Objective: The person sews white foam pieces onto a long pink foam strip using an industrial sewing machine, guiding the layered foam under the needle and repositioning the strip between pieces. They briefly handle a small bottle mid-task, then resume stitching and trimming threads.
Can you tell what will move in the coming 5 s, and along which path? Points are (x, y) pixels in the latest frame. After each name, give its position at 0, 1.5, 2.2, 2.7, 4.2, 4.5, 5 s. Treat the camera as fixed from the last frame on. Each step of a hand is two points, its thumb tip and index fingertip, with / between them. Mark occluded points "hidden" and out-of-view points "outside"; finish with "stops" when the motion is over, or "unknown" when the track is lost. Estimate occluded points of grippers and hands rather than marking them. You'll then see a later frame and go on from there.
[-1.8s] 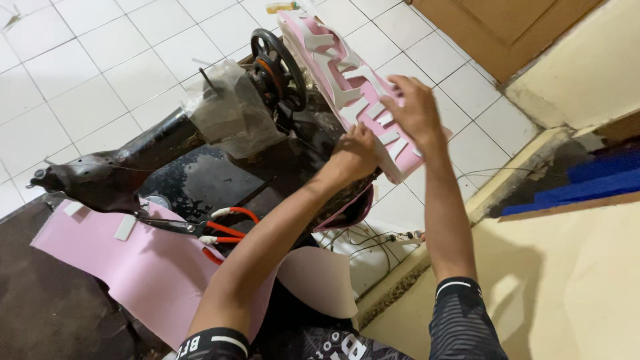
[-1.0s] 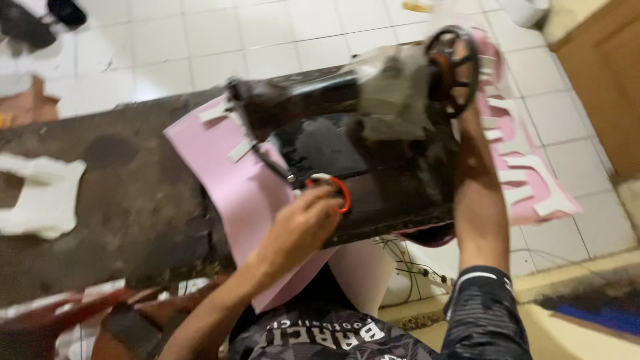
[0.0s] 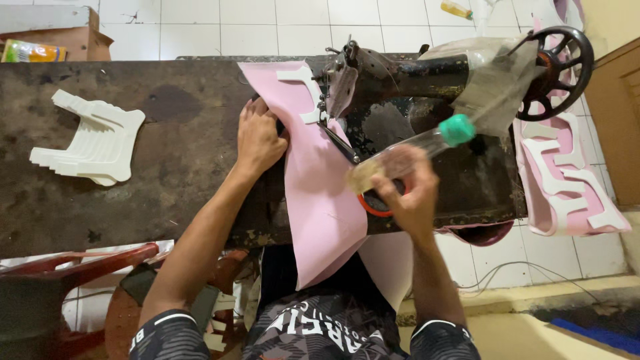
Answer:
long pink foam strip: (318, 190) (331, 178) (330, 188) (335, 186) (320, 188) (319, 186) (276, 195)
clear oil bottle with green cap: (400, 160) (288, 243) (271, 197) (271, 202) (463, 145) (465, 131) (326, 168)
left hand: (285, 131)/(281, 115) (323, 110)/(307, 115) (330, 133)/(334, 130) (334, 122)/(340, 124) (294, 150)/(274, 117) (294, 150)/(273, 117) (292, 200)/(278, 166)
right hand: (373, 177)/(388, 152) (287, 251)/(283, 228) (282, 189)/(263, 183) (281, 200)/(265, 198) (475, 175)/(475, 114) (483, 164)/(481, 103) (318, 203)/(339, 141)

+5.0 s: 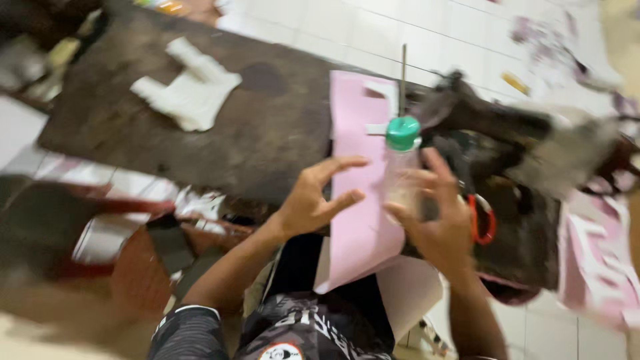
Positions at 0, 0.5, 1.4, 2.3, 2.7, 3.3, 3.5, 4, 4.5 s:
long pink foam strip: (360, 200) (360, 200) (360, 200) (365, 188) (368, 191) (358, 187) (356, 212) (369, 204) (372, 201)
clear oil bottle with green cap: (402, 175) (157, 90) (117, 18) (132, 49) stops
white U-shaped foam piece: hidden hidden hidden hidden hidden (206, 94) (355, 174) (385, 179) (386, 177)
left hand: (362, 194)/(358, 161) (142, 116)/(107, 89) (118, 22)/outside (371, 140)/(368, 112) (367, 137)/(361, 108) (233, 103)/(226, 104) (357, 175)/(356, 165) (382, 161)/(388, 154) (383, 159)/(390, 153)
right hand: (386, 203)/(427, 154) (151, 128)/(132, 79) (267, 179)/(260, 145) (432, 113)/(430, 106) (416, 134)/(420, 122) (375, 224)/(390, 177) (378, 223)/(394, 180) (379, 227)/(399, 173) (380, 227)/(399, 174)

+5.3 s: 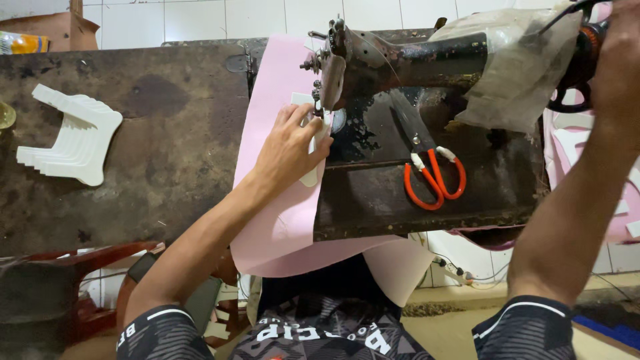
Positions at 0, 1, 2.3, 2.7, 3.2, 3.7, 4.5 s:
long pink foam strip: (280, 200) (243, 179) (288, 178) (298, 173) (292, 168) (271, 181) (280, 189)
white U-shaped foam piece: (316, 155) (289, 130) (301, 121) (304, 121) (306, 117) (303, 140) (306, 140)
left hand: (327, 143)/(321, 127) (302, 135)/(306, 129) (289, 153)/(295, 117) (282, 145)/(279, 110) (276, 161)/(269, 133) (248, 120)/(223, 85) (303, 145)/(299, 109)
right hand: (624, 16)/(620, 1) (350, 36)/(342, 19) (356, 99)/(353, 79) (352, 99)/(352, 74) (363, 83)/(357, 34) (364, 76)/(361, 51) (362, 84)/(356, 62)

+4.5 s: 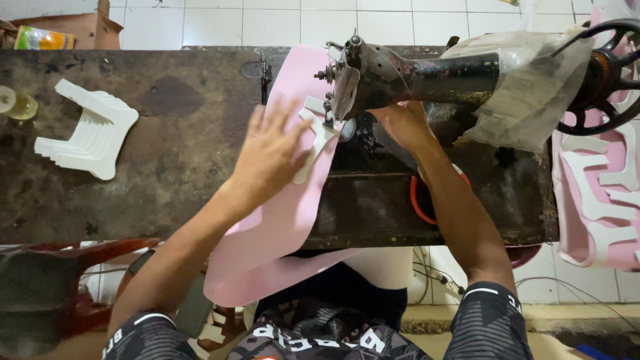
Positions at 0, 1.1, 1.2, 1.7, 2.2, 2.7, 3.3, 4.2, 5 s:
long pink foam strip: (285, 195) (252, 192) (252, 192) (252, 194) (312, 206) (321, 210) (320, 222) (321, 210) (297, 199)
white U-shaped foam piece: (314, 148) (310, 134) (310, 135) (310, 136) (328, 163) (338, 161) (336, 160) (336, 154) (333, 141)
left hand: (311, 153)/(309, 118) (317, 143)/(321, 133) (315, 143)/(319, 135) (316, 147)/(318, 136) (315, 158)/(326, 143) (319, 154)/(334, 139) (341, 181)/(330, 153) (336, 176)/(332, 145) (326, 155)/(318, 128)
right hand: (372, 97)/(368, 75) (372, 103)/(365, 95) (371, 102)/(366, 95) (368, 108)/(367, 110) (365, 106)/(363, 102) (345, 182)/(362, 121) (333, 224)/(360, 156) (354, 148)/(342, 138) (355, 146)/(344, 138)

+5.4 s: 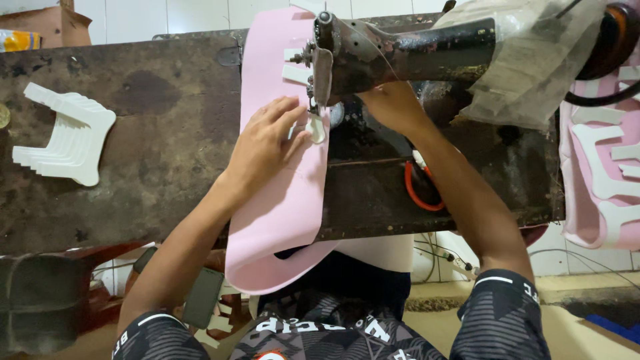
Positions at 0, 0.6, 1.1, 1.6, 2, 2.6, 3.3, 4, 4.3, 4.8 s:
long pink foam strip: (283, 190) (275, 184) (278, 182) (317, 180) (327, 176) (328, 170) (280, 184) (278, 168) (280, 157) (291, 208)
white U-shaped foam piece: (314, 120) (314, 112) (309, 106) (281, 85) (282, 85) (281, 81) (312, 97) (303, 92) (298, 88) (300, 94)
white U-shaped foam piece: hidden hidden hidden hidden hidden hidden hidden hidden (53, 130) (308, 160)
black sewing machine handwheel: (610, 44) (610, 44) (610, 44) (610, 44) (610, 44) (610, 44) (622, 36) (623, 42) (623, 44) (624, 50)
left hand: (307, 136)/(302, 109) (301, 119)/(311, 106) (300, 116)/(306, 101) (308, 130)/(301, 110) (308, 127)/(300, 109) (303, 130)/(300, 113) (301, 121)/(297, 104) (205, 137)/(181, 114) (96, 136)/(64, 132) (308, 160)/(304, 148)
right hand: (351, 89)/(360, 96) (354, 99)/(357, 111) (350, 98)/(344, 93) (350, 99)/(347, 100) (351, 97)/(345, 94) (463, 114)/(451, 98) outside outside (324, 136)/(338, 85) (311, 218)/(333, 141)

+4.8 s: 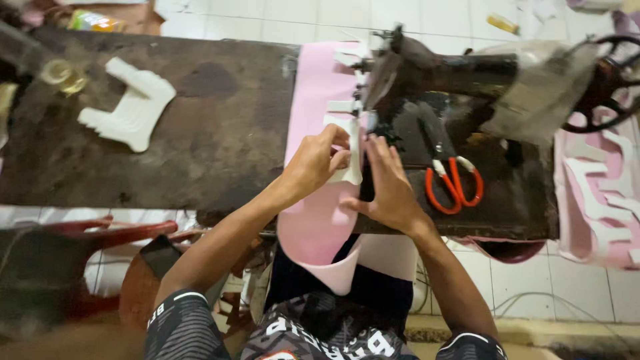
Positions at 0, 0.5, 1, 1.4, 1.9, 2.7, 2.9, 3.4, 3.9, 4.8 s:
long pink foam strip: (320, 200) (318, 200) (318, 202) (313, 198) (312, 195) (281, 168) (282, 168) (282, 168) (294, 190) (318, 198)
white U-shaped foam piece: (350, 152) (353, 156) (354, 157) (352, 155) (349, 154) (319, 129) (320, 131) (322, 131) (341, 144) (358, 151)
left hand: (351, 151)/(347, 142) (345, 139)/(353, 131) (361, 141)/(357, 127) (361, 142)/(356, 126) (360, 140)/(357, 127) (338, 131)/(338, 123) (336, 133)/(341, 124) (337, 135)/(345, 125) (351, 143)/(352, 126) (332, 114)/(330, 103)
right hand: (342, 205)/(372, 139) (344, 206)/(367, 146) (342, 204)/(369, 141) (630, 53)/(638, 42) outside (390, 101)/(393, 81) (389, 96)/(389, 91) (387, 103)/(386, 100) (389, 101)/(384, 101) (345, 197)/(375, 150)

